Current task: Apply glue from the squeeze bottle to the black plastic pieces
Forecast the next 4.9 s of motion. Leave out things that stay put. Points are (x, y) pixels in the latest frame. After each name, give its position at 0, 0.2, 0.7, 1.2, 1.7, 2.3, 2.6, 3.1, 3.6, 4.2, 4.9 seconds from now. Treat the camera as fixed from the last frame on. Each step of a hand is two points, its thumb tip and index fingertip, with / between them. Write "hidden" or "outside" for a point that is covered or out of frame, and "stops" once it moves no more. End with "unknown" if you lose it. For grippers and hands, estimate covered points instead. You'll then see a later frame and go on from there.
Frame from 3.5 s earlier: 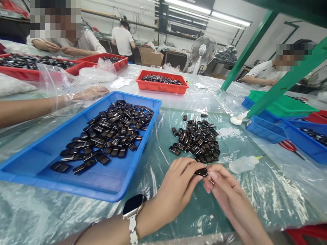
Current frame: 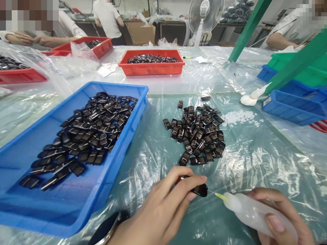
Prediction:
black plastic piece: (198, 189) (199, 190) (199, 189) (207, 201) (208, 203) (207, 202) (207, 203) (207, 201) (207, 200) (206, 199) (201, 194)
left hand: (190, 192)/(208, 181) (190, 193)/(207, 182) (189, 194)/(207, 181) (195, 205)/(214, 191) (196, 206)/(217, 192) (196, 204)/(217, 191) (195, 205)/(216, 194) (199, 205)/(213, 189) (201, 205)/(215, 192) (201, 205)/(216, 190) (197, 198)/(210, 186)

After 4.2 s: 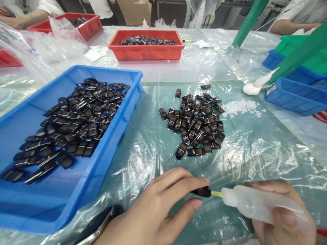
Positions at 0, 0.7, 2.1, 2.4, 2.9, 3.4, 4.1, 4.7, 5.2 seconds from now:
translucent glue squeeze bottle with yellow tip: (265, 206) (264, 206) (264, 206) (267, 210) (267, 212) (266, 211) (279, 159) (249, 138) (249, 138)
black plastic piece: (201, 191) (196, 186) (196, 188) (197, 188) (199, 192) (198, 190) (167, 150) (182, 168) (185, 173)
left hand: (196, 197)/(212, 182) (192, 190)/(207, 179) (192, 191)/(206, 184) (193, 192)/(207, 185) (192, 192)/(209, 187) (192, 193)/(208, 189) (166, 154)/(173, 144) (184, 174)/(185, 162) (186, 179)/(191, 171)
right hand: (272, 201)/(258, 193) (277, 202)/(259, 190) (274, 203)/(259, 192) (277, 207)/(263, 196) (280, 207)/(265, 197) (282, 207)/(263, 195) (276, 166)/(268, 149) (258, 129)/(258, 125) (285, 104)/(281, 111)

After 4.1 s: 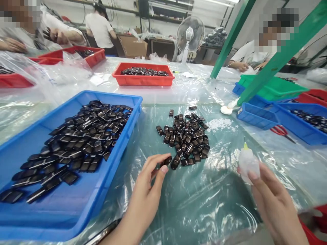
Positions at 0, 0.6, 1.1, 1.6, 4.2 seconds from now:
translucent glue squeeze bottle with yellow tip: (249, 164) (227, 149) stops
black plastic piece: (166, 161) (179, 177) (181, 181) (204, 216) hidden
left hand: (166, 165)/(171, 156) (181, 181)/(181, 172) (183, 186)/(186, 178) (198, 216)/(208, 211) (59, 190)/(47, 157)
right hand: (247, 170)/(243, 157) (235, 142)/(235, 139) (248, 123)/(247, 128) (218, 215)/(213, 222) unknown

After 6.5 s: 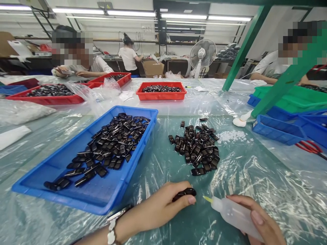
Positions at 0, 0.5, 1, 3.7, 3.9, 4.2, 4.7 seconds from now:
black plastic piece: (185, 193) (191, 194) (196, 198) (197, 197) stops
left hand: (197, 196)/(187, 208) (194, 194)/(201, 198) (196, 203)/(207, 193) (196, 204)/(207, 191) (191, 194)/(206, 185) (192, 196)/(206, 186) (191, 198)/(207, 188)

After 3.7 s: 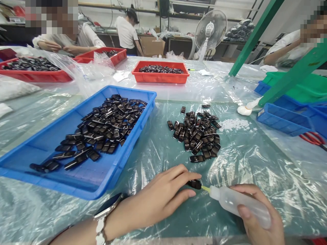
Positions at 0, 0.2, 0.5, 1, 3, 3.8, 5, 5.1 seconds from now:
translucent glue squeeze bottle with yellow tip: hidden (239, 204) (240, 204) hidden (254, 186) (245, 149) stops
black plastic piece: (194, 184) (194, 180) (193, 181) (194, 182) (182, 163) (184, 167) (198, 192) (199, 192)
left hand: (193, 190)/(204, 179) (188, 181)/(204, 173) (189, 183)/(204, 173) (187, 185)/(206, 175) (180, 167)/(188, 161) (183, 171)/(185, 166) (190, 192)/(200, 185) (189, 193)/(200, 186)

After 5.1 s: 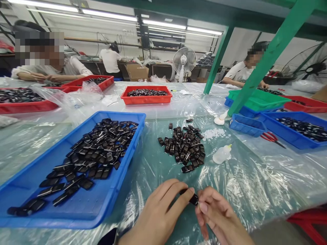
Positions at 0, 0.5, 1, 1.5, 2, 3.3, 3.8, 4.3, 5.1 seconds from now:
translucent glue squeeze bottle with yellow tip: (222, 154) (222, 154) (222, 154) (222, 159) (227, 157) (231, 187) (230, 192) (228, 197) (233, 196)
black plastic piece: (188, 169) (188, 169) (188, 169) (182, 170) (194, 177) (180, 184) (184, 174) (192, 180) (195, 192)
left hand: (184, 200)/(193, 193) (185, 220)/(195, 201) (102, 174)/(110, 150) (178, 175)/(189, 167) (195, 193)/(189, 186) (187, 178)/(183, 195) (184, 179)/(190, 168) (191, 187)/(200, 170) (202, 201)/(206, 190)
right hand: (201, 197)/(199, 203) (199, 201)/(194, 194) (241, 172)/(247, 159) (222, 162)/(219, 155) (225, 161)/(222, 154) (235, 185)/(225, 181) unknown

